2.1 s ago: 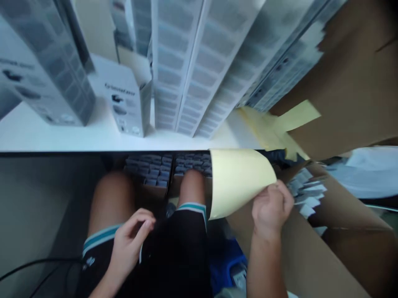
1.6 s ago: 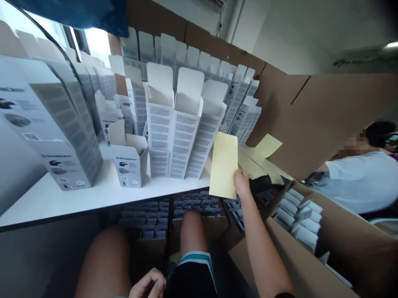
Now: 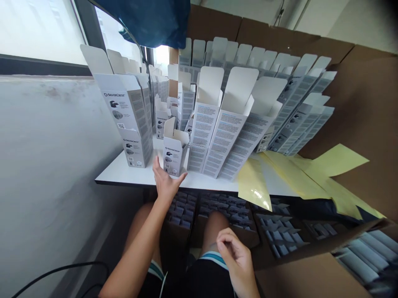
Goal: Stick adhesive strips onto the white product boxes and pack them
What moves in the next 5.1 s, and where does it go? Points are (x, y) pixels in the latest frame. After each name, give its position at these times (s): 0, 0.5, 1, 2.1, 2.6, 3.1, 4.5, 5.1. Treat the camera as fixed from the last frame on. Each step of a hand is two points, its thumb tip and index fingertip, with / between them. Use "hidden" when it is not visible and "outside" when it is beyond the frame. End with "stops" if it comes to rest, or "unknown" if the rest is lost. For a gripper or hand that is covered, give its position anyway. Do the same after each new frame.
open white product box: (175, 153) (173, 203) (177, 232) (179, 226) (181, 227) (183, 234) (267, 218) (250, 201)
clear adhesive strip: (203, 255) (207, 266) (199, 277) (184, 276) hidden hidden hidden hidden
left hand: (184, 173)/(157, 156) (168, 223)/(164, 201) (180, 283)/(175, 244) (180, 272)/(176, 239) (182, 275)/(176, 239) (182, 275)/(178, 247) (192, 236)/(192, 216) (199, 153)/(183, 140)
right hand: (220, 239)/(218, 246) (210, 257)/(208, 265) (206, 268)/(203, 277) (193, 278)/(189, 281) (190, 263)/(184, 266) (198, 288)/(202, 242) (259, 242)/(259, 220) (239, 225)/(248, 197)

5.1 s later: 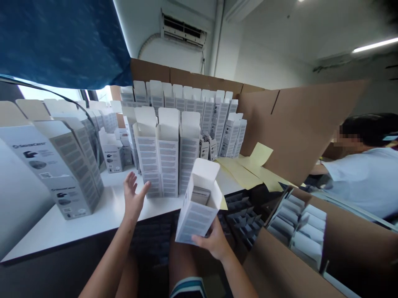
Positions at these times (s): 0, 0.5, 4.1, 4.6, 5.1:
open white product box: (199, 211) (115, 200) hidden hidden (125, 187)
left hand: (149, 181)/(133, 172) (127, 214)/(111, 199) unknown
right hand: (194, 238)/(200, 207) (174, 210)/(183, 190) (328, 215)/(335, 220) (168, 184)/(187, 160) (161, 169)/(184, 154)

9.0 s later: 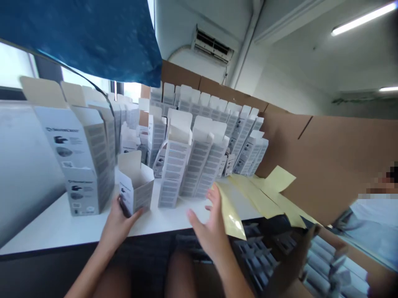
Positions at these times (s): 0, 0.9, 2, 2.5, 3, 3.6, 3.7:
stack of white product boxes: (174, 167) (224, 178) outside hidden hidden hidden hidden
right hand: (194, 208)/(214, 186) (207, 206)/(222, 189) outside unknown

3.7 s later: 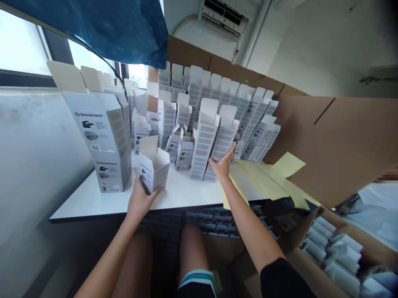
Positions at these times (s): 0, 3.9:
right hand: (211, 158)/(233, 145) outside

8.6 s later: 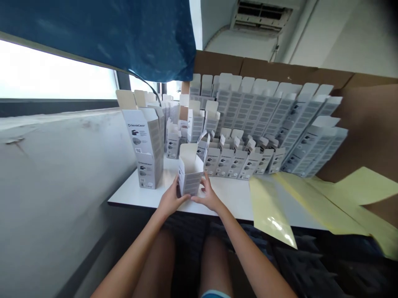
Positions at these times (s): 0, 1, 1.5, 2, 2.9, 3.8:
open white product box: (191, 175) (196, 176) (196, 177) (195, 177) (198, 179) hidden
stack of white product boxes: (144, 147) (146, 147) (147, 149) (159, 145) (183, 144) (190, 146)
left hand: (189, 196)/(179, 174) (154, 167)/(135, 154) (151, 168)/(151, 164) (164, 165)/(163, 160) (185, 161)/(182, 153) (186, 165)/(180, 149)

